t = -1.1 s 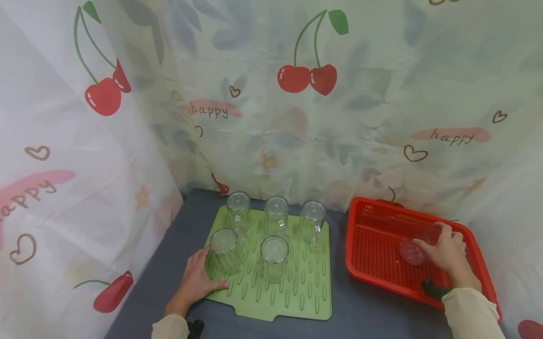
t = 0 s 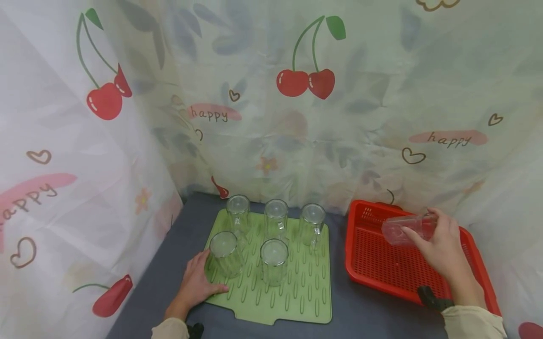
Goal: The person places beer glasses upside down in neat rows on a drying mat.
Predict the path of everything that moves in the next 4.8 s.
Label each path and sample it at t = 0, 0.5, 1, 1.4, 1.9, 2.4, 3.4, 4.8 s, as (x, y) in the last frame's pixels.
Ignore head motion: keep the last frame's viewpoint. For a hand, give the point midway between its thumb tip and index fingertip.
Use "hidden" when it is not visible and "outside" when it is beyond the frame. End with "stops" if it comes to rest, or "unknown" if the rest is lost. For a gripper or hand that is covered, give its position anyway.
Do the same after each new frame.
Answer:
clear ribbed beer glass: (410, 229) (404, 224) (395, 222) (384, 225) (370, 230) (351, 237) (323, 248) (310, 259)
left hand: (222, 262) (222, 263) (222, 263) (222, 263) (222, 263) (221, 263) (217, 259) (290, 265)
right hand: (412, 217) (413, 212) (411, 210) (399, 212) (387, 217) (370, 225) (344, 234) (331, 236)

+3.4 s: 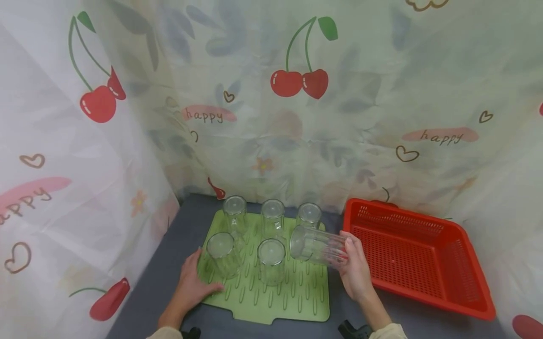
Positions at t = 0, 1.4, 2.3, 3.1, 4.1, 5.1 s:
clear ribbed beer glass: (320, 247) (307, 258) (303, 259) (306, 255) (316, 258) (317, 264)
left hand: (214, 260) (287, 264) (302, 261) (309, 259) (327, 255) (328, 261)
right hand: (340, 232) (328, 235) (318, 236) (322, 236) (342, 235) (350, 234)

